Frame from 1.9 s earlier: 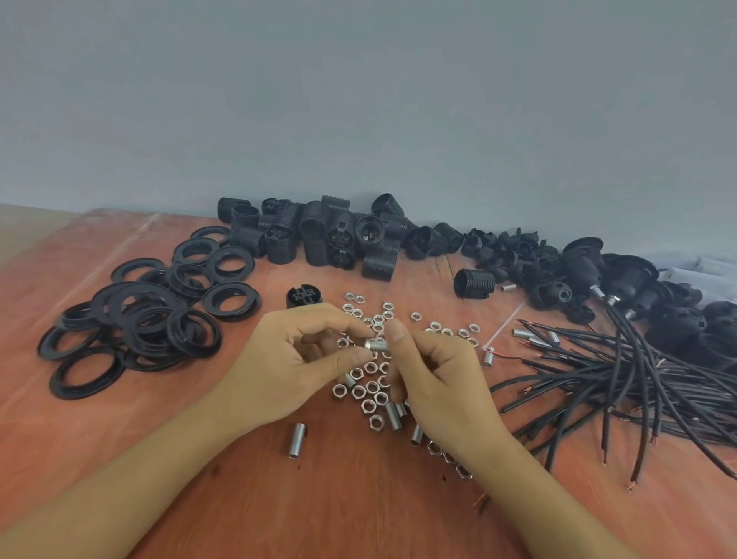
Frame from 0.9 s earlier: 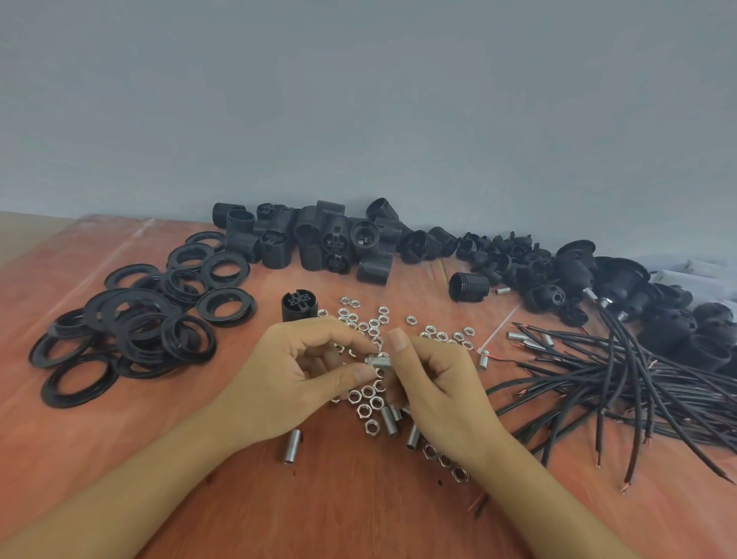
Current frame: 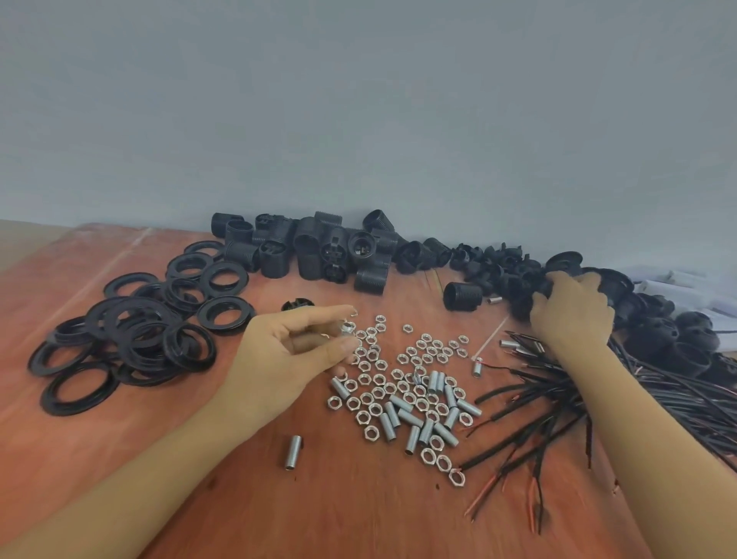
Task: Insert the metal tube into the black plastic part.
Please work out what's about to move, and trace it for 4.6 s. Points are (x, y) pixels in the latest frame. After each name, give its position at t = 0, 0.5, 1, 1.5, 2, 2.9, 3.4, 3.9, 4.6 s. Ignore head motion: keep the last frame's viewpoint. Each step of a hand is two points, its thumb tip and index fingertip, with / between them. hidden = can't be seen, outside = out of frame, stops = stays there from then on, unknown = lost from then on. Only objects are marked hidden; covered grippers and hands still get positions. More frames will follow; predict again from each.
short threaded metal tube: (347, 328) (365, 343) (369, 349) (362, 339) (361, 340) hidden hidden (365, 354) (355, 346)
silver hex nut: (349, 328) (367, 343) (372, 349) (366, 339) (365, 340) hidden hidden (368, 355) (359, 347)
black plastic dome cap: hidden (393, 336) (412, 355) (417, 348) (405, 352) (384, 361) (397, 373) (386, 360) (376, 351)
left hand: (353, 348)/(354, 311) (362, 356)/(369, 333) (362, 356)/(364, 341) (355, 347)/(356, 342) (361, 342)/(355, 340) unknown
right hand: (540, 296)/(551, 279) (398, 353)/(409, 329) (396, 370)/(382, 347) (395, 346)/(381, 328) (399, 343)/(376, 330) (386, 367)/(375, 341) (405, 332)/(410, 406) (404, 323)/(389, 331) (359, 377)/(367, 336)

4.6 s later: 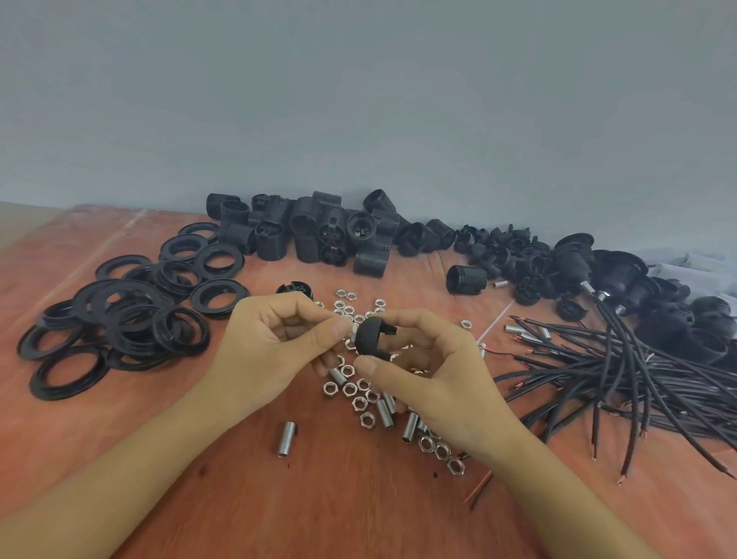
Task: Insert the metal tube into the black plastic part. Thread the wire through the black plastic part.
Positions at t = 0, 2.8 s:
black plastic dome cap: (372, 337) (366, 320)
left hand: (344, 326)/(344, 332) (363, 342)/(358, 308)
right hand: (353, 364)/(362, 321) (497, 296)/(495, 293)

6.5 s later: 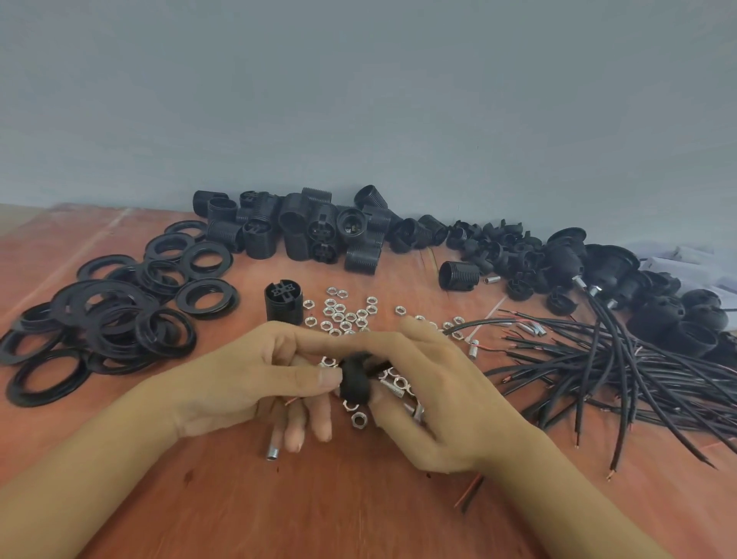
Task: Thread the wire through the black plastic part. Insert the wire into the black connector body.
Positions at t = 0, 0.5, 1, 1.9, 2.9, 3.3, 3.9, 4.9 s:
black plastic dome cap: (356, 378) (354, 369) (369, 355) (364, 346) (278, 321) (269, 319) (255, 315) (279, 341)
black two-core cable: hidden (270, 391) (210, 451) (304, 464) (233, 454) (212, 424) (222, 438) (230, 457)
black threaded socket body: (283, 302) (283, 302) (283, 302) (283, 302) (283, 302) (279, 300) (369, 314) (366, 344)
left hand: (331, 376)/(360, 353) (337, 376)/(374, 355) (375, 368)/(391, 344) (372, 371)/(380, 332) (321, 299)/(325, 332) (263, 255)/(262, 290) (317, 294)/(321, 302) (346, 323)/(346, 334)

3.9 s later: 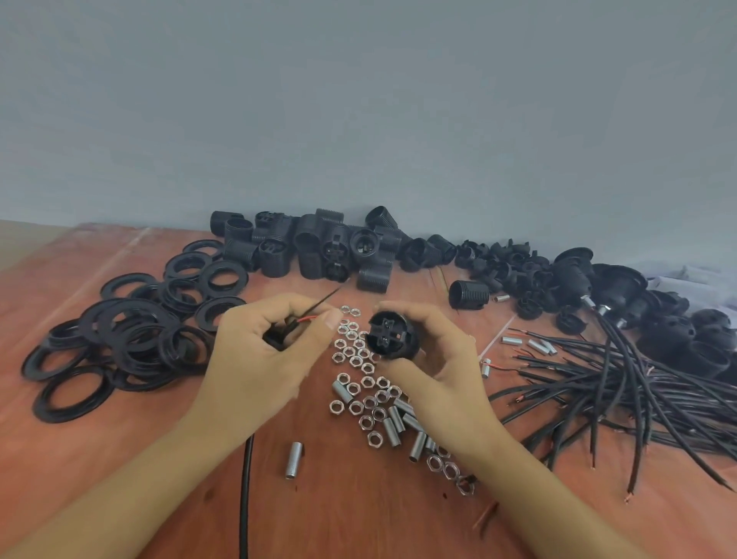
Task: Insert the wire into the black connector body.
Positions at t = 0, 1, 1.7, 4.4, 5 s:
black plastic dome cap: (280, 334) (304, 360) (302, 360) (307, 367) (309, 368)
black two-core cable: (249, 455) (258, 474) (251, 473) (252, 478) (249, 480)
black threaded socket body: (393, 335) (391, 365) (385, 367) (393, 381) (394, 372)
left hand: (338, 314)/(342, 322) (368, 343)/(366, 353) (359, 345)/(356, 355) (376, 358)/(363, 370) (373, 353)/(363, 359)
right hand: (378, 362)/(374, 314) (393, 326)/(357, 351) (388, 331)/(361, 352) (402, 317)/(368, 388) (405, 321)/(375, 357)

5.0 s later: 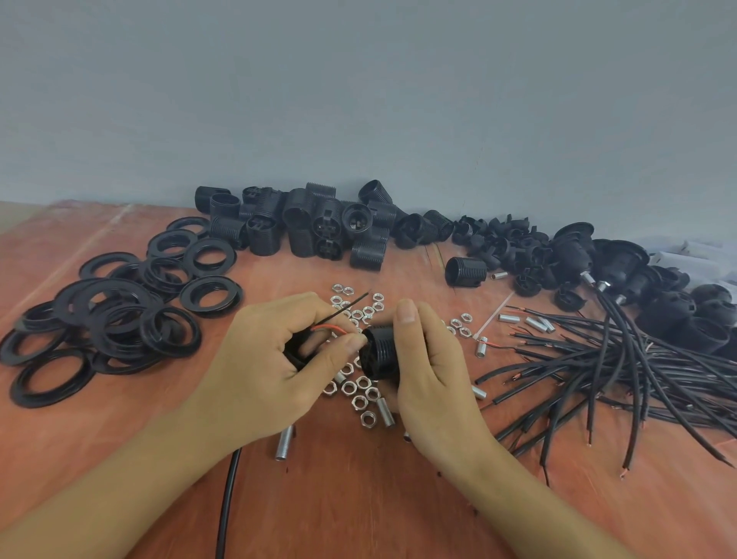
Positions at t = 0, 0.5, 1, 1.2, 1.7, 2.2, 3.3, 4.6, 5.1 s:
black two-core cable: (234, 464) (250, 469) (262, 464) (255, 463) (253, 462) (262, 464) (264, 461) hidden hidden
black threaded socket body: (383, 352) (387, 343) (390, 328) (387, 325) (390, 326) (395, 328) (390, 335) hidden hidden
left hand: (364, 332)/(354, 338) (353, 323)/(351, 328) (356, 315)/(350, 318) (354, 313)/(348, 319) (353, 320)/(355, 321) (361, 319)/(361, 323) (353, 325)/(359, 332) unknown
right hand: (397, 298)/(367, 336) (379, 327)/(364, 317) (379, 320)/(371, 305) (377, 324)/(365, 301) (372, 331)/(373, 296) (380, 326)/(382, 309) (370, 335)/(374, 318) unknown

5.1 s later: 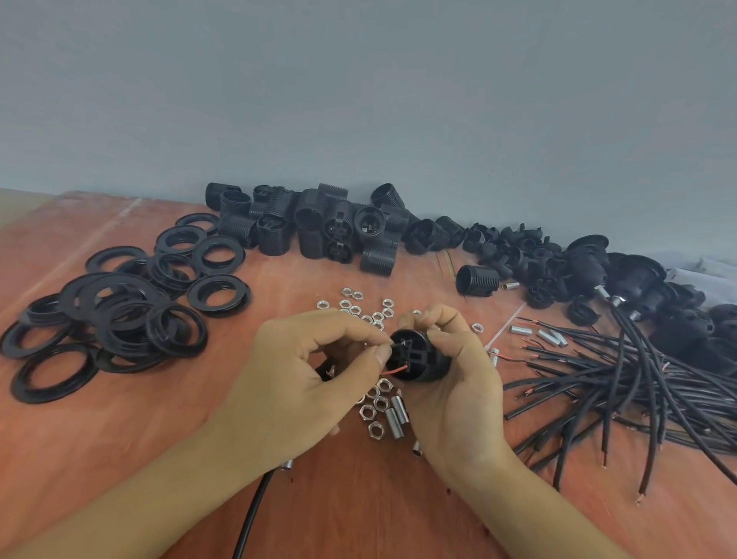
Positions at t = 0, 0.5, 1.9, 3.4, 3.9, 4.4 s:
black two-core cable: hidden (263, 482) (270, 472) (267, 472) (247, 481) (249, 486)

